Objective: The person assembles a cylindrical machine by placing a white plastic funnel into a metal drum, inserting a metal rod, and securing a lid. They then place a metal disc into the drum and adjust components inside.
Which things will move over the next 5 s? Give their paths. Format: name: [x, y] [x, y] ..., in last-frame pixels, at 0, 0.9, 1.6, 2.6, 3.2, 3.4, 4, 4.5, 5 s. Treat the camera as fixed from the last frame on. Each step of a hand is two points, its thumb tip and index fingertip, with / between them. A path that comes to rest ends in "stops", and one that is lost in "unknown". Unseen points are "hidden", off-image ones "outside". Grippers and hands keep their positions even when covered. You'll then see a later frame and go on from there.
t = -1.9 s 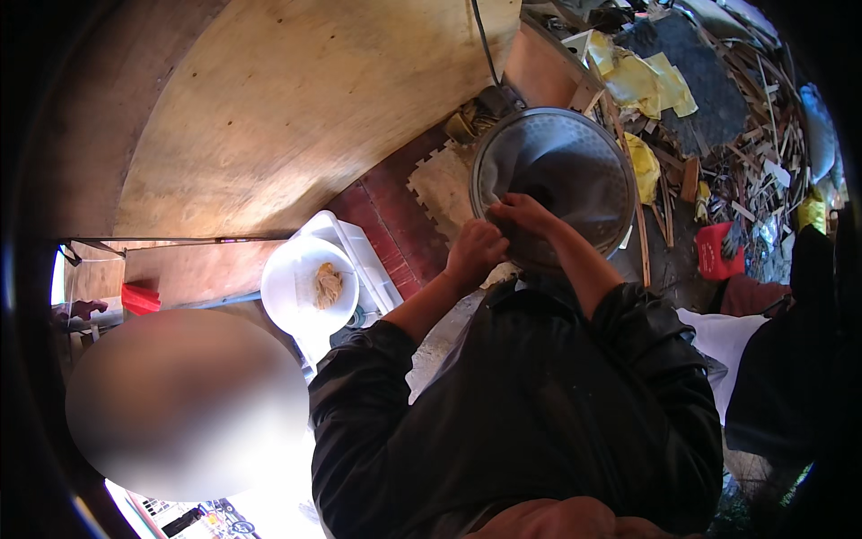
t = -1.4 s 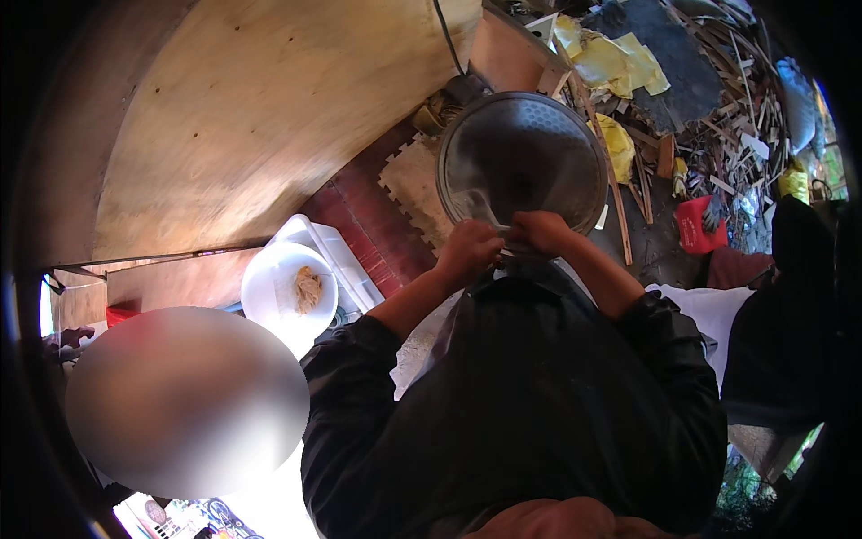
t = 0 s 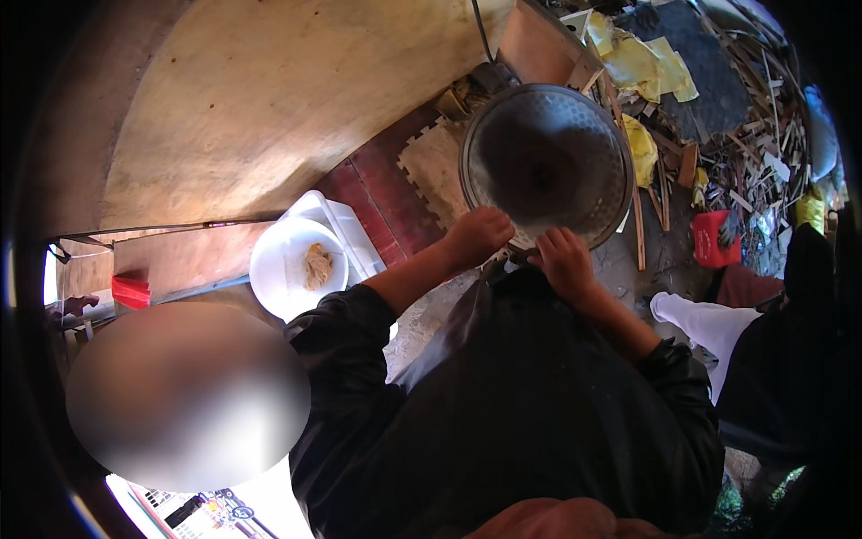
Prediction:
left hand: [503, 242]/[503, 233] [502, 241]/[507, 232] [491, 239]/[493, 215] [509, 250]/[512, 238] [492, 242]/[498, 227] [506, 248]/[511, 238] [494, 246]/[502, 227] stops
right hand: [535, 260]/[543, 250] [496, 174]/[504, 180] [527, 210]/[531, 202] [544, 260]/[554, 251] [509, 197]/[515, 201] [514, 212]/[516, 214] [534, 250]/[539, 241] [534, 258]/[543, 247] [524, 227]/[538, 222]

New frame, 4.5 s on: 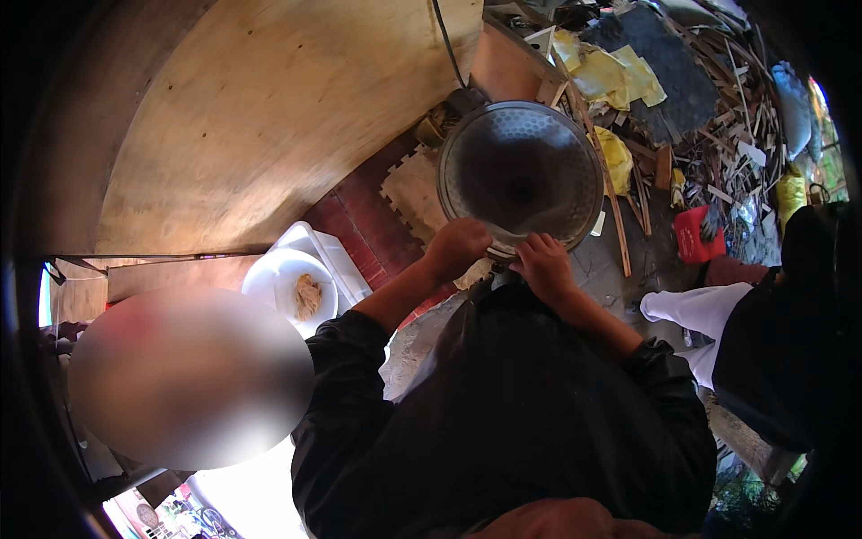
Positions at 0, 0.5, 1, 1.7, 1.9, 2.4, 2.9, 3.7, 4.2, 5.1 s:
left hand: [484, 253]/[481, 246] [488, 254]/[486, 245] [510, 261]/[510, 255] [480, 252]/[477, 230] [484, 261]/[484, 248] [519, 272]/[524, 261] [500, 264]/[498, 255] [507, 266]/[501, 261] [489, 258]/[481, 240] [523, 280]/[522, 268]
right hand: [516, 268]/[523, 256] [503, 238]/[516, 234] [489, 229]/[495, 229] [518, 208]/[518, 205] [502, 217]/[505, 218] [517, 224]/[519, 225] [484, 220]/[491, 225] [498, 228]/[502, 228] [496, 213]/[498, 215] [514, 222]/[517, 221]

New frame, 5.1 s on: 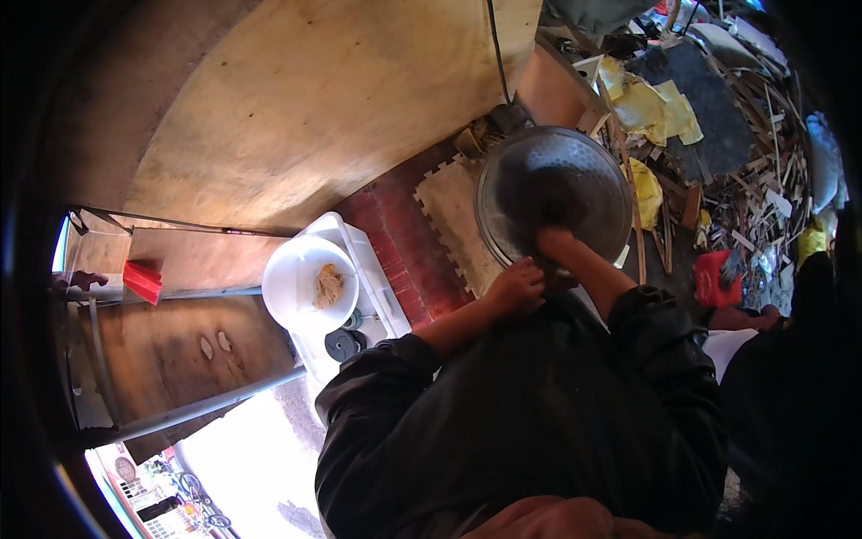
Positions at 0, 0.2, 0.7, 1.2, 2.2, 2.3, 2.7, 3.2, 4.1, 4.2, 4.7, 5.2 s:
left hand: [539, 300]/[540, 288] [515, 287]/[515, 271] [510, 280]/[511, 267] [511, 279]/[512, 266] [507, 276]/[508, 262] [508, 279]/[510, 266] [523, 286]/[526, 268] [475, 253]/[481, 230] [490, 261]/[491, 240] [507, 263]/[501, 239] [517, 235]/[511, 231] [484, 254]/[481, 244]
right hand: [536, 242]/[539, 242] [543, 228]/[543, 229] [541, 291]/[548, 277] [539, 291]/[547, 277] [548, 294]/[556, 278] [547, 293]/[559, 280] [606, 260]/[609, 256] [563, 288]/[568, 276] [529, 261]/[532, 256] [533, 252]/[535, 249] [541, 202]/[538, 198] [530, 219]/[527, 207]

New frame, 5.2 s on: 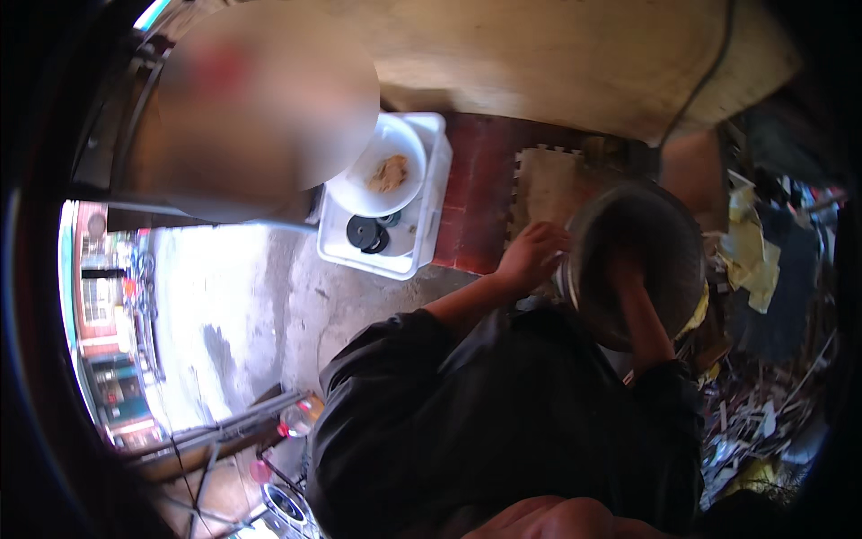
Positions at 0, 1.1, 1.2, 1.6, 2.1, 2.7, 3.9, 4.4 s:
black grinding disc with small hole: [362, 230] [368, 238] [369, 240] [359, 233] hidden hidden [512, 502] [483, 483]
black ring-shaped grinding disc: [377, 241] [379, 248] [380, 248] [369, 241] hidden hidden [500, 520] [479, 503]
left hand: [561, 259]/[565, 249] [366, 241]/[365, 254] [368, 242]/[373, 252] [362, 232]/[364, 237] [383, 238]/[392, 238] [444, 316]/[457, 315] [514, 468]/[525, 457] [481, 455]/[492, 448]
right hand: [608, 258]/[612, 246] [673, 334]/[681, 325] [675, 324]/[683, 315] [672, 345]/[679, 339] [576, 293]/[599, 293] [469, 515]/[472, 519] [433, 495]/[432, 492] [431, 501]/[430, 497]

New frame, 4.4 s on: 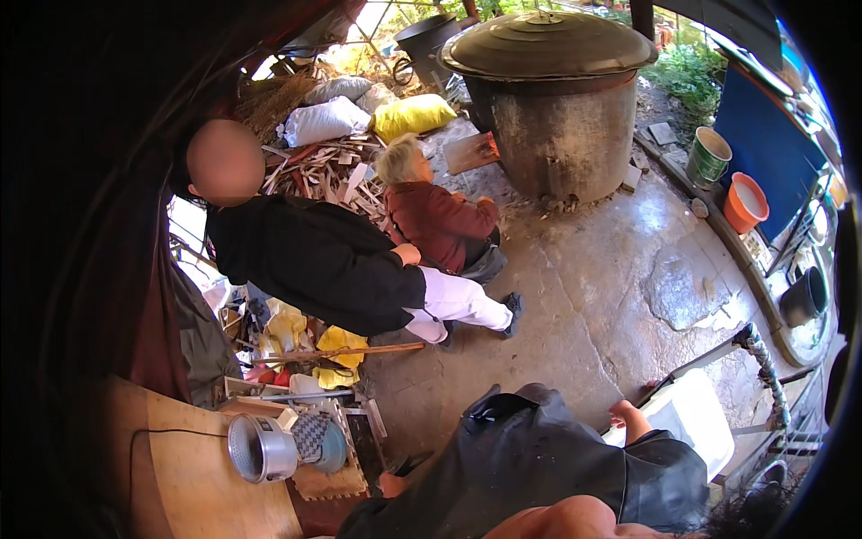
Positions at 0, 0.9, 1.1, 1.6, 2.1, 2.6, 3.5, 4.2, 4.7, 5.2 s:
black grinding disc with small hole: [401, 468] [401, 468] [407, 467] [405, 470] [408, 467] [416, 429] [412, 429] [379, 523] outside [407, 537]
black ring-shaped grinding disc: [419, 458] [419, 458] [425, 458] [425, 463] [427, 460] [437, 424] [480, 378] [317, 395] [260, 443] [279, 448]
left hand: [402, 476]/[392, 471] [409, 473]/[388, 468] [402, 470]/[399, 473] [410, 477]/[392, 473] [404, 477]/[396, 470] [400, 433]/[407, 433] [413, 438]/[402, 428] [373, 527]/[376, 527] outside [408, 538]/outside
right hand: [606, 416]/[606, 418] [606, 415]/[606, 419] [610, 412]/[610, 416] [605, 411]/[605, 415] [605, 411]/[606, 415] [576, 384]/[576, 387] [493, 374]/[487, 374] [316, 388]/[317, 385] [256, 437]/[257, 432] [276, 436]/[269, 434]

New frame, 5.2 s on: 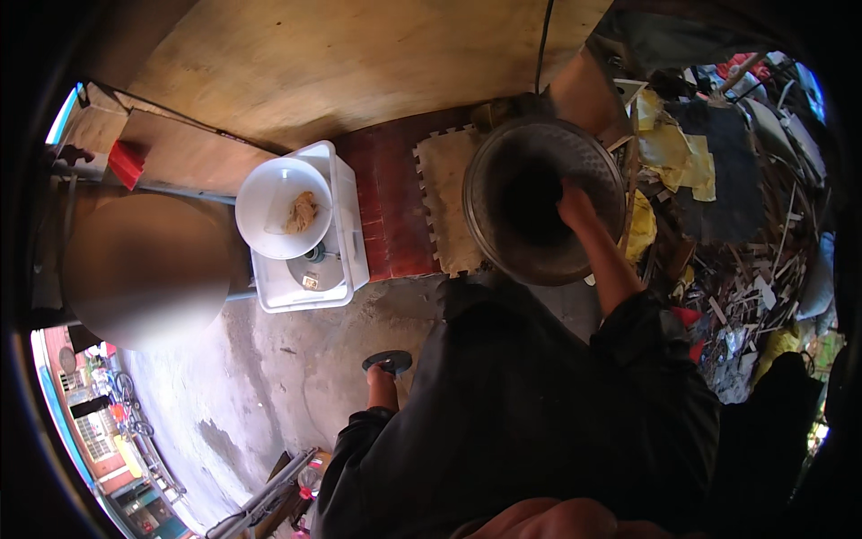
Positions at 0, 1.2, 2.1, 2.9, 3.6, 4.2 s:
black grinding disc with small hole: [388, 361] [371, 335] [377, 330] [379, 328] stops
left hand: [386, 365]/[383, 360] [369, 333]/[367, 333] [373, 327]/[371, 327] stops
right hand: [559, 203]/[561, 181] [558, 206]/[553, 182] [533, 230]/[528, 220] [553, 236]/[547, 223] [549, 235]/[548, 232] [556, 230]/[556, 216]

